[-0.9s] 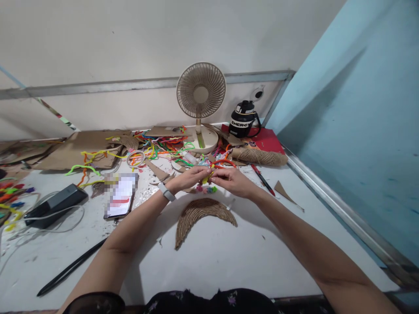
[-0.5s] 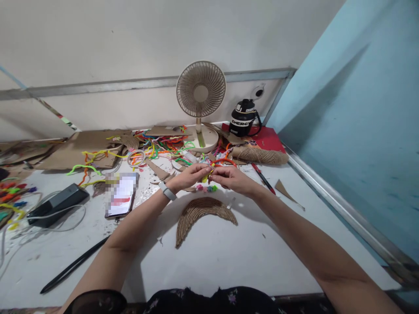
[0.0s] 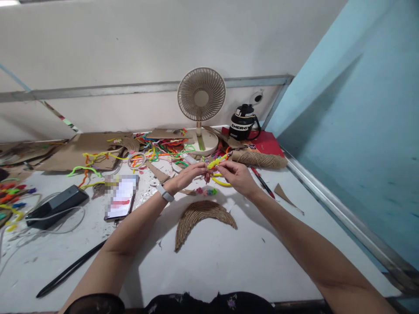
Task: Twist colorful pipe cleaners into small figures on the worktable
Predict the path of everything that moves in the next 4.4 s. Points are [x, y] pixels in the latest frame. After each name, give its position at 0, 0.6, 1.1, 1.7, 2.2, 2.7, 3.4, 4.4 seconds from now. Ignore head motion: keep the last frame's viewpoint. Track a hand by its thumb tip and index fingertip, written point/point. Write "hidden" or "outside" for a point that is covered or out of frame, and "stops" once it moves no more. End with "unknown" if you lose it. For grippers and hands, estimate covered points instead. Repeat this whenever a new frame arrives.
yellow pipe cleaner: [213, 164] [211, 166] [211, 168] [210, 168] [210, 168] [210, 169] [212, 172] [216, 194]
left hand: [206, 169]/[209, 175] [207, 169]/[208, 177] [207, 170]/[207, 179] [204, 173]/[206, 178] [204, 170]/[206, 179] [206, 170]/[205, 182] [211, 171]/[206, 179] [223, 207]/[209, 210]
right hand: [217, 168]/[214, 171] [215, 171]/[211, 173] [212, 173]/[209, 177] [213, 172]/[211, 175] [213, 173]/[209, 175] [211, 175]/[208, 178] [209, 181]/[207, 185] [209, 177]/[212, 180]

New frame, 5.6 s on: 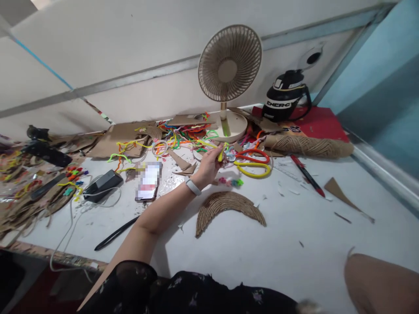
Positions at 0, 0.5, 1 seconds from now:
left hand: [223, 145]/[219, 158] [224, 147]/[221, 159] [217, 141]/[220, 145]

